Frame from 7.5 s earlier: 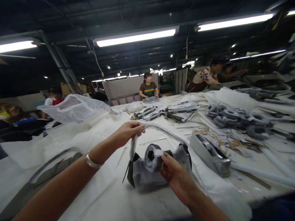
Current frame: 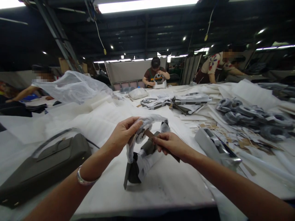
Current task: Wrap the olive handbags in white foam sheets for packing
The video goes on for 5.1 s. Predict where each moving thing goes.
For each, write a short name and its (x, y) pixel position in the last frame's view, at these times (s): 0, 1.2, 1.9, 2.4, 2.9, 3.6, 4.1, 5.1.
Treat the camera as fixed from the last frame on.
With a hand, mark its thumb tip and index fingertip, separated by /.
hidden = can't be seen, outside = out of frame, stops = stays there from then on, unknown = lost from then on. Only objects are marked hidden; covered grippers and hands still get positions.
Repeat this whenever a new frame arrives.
olive handbag wrapped in white foam: (147, 157) (144, 161) (143, 163) (148, 162) (152, 163) (153, 164) (157, 159) (168, 159)
coiled wrapped shoulder strap: (142, 133) (145, 135) (146, 137) (150, 130) (155, 126) (155, 129) (158, 129) (168, 129)
brown and white cardboard strip: (160, 144) (157, 140) (149, 133) (154, 136) (151, 134) (154, 135) (154, 137) (162, 141)
left hand: (144, 121)/(146, 120) (148, 129)/(147, 124) (145, 128)/(135, 114) (150, 130)/(150, 124) (153, 136)/(153, 128) (148, 136)/(152, 134) (148, 148)/(153, 132) (158, 145)/(154, 133)
right hand: (151, 138)/(155, 146) (152, 128)/(148, 130) (150, 129)/(145, 131) (160, 138)/(156, 133) (156, 137)/(153, 134) (154, 138)/(151, 137) (156, 139)/(152, 136) (170, 145)/(165, 139)

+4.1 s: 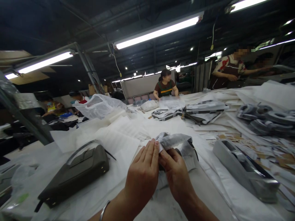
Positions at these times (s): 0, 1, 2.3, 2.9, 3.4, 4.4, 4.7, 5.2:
olive handbag wrapped in white foam: (162, 169) (165, 171) (166, 168) (166, 168) (169, 169) (167, 173) stops
coiled wrapped shoulder strap: (163, 140) (165, 141) (158, 139) (158, 140) (168, 140) (170, 147) stops
brown and white cardboard strip: (159, 147) (160, 153) (154, 150) (154, 150) (168, 151) (169, 156) stops
piece of clear tape: hidden hidden hidden (278, 200) (179, 165) (174, 161) hidden hidden
left hand: (154, 158)/(159, 143) (164, 156)/(162, 145) (161, 152)/(157, 146) (161, 151)/(156, 145) (169, 154)/(167, 148) (169, 159)/(168, 154) (169, 158)/(169, 154) (171, 159)/(168, 150)
right hand: (161, 149)/(158, 147) (174, 155)/(170, 150) (264, 164)/(257, 168) (275, 193)/(270, 198) (185, 165)/(180, 169) (174, 159)/(173, 167) (182, 164)/(173, 164) (178, 160)/(171, 156)

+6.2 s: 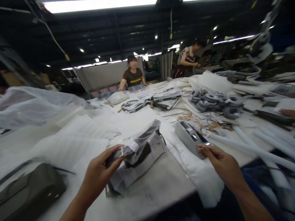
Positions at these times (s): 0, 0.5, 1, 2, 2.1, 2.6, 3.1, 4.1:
coiled wrapped shoulder strap: (134, 153) hidden hidden (133, 143) stops
brown and white cardboard strip: (134, 147) hidden hidden (132, 136) stops
paper hang tag with string: hidden (220, 129) (222, 122) (178, 174) (184, 179) (169, 193) (165, 187) (145, 198)
right hand: (201, 147)/(198, 145) (219, 130)/(223, 128) (226, 119)/(221, 121) (179, 173)/(177, 171) (182, 175)/(180, 171) (182, 185)/(180, 169) (172, 182)/(168, 170) (147, 191)/(145, 193)

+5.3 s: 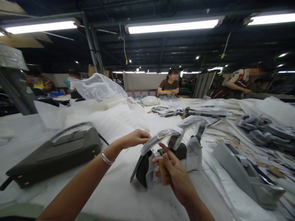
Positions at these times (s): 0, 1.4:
paper hang tag with string: (165, 171) (155, 159)
left hand: (153, 143)/(151, 145) (140, 145)/(145, 142)
right hand: (163, 153)/(159, 146) (157, 160)/(151, 150)

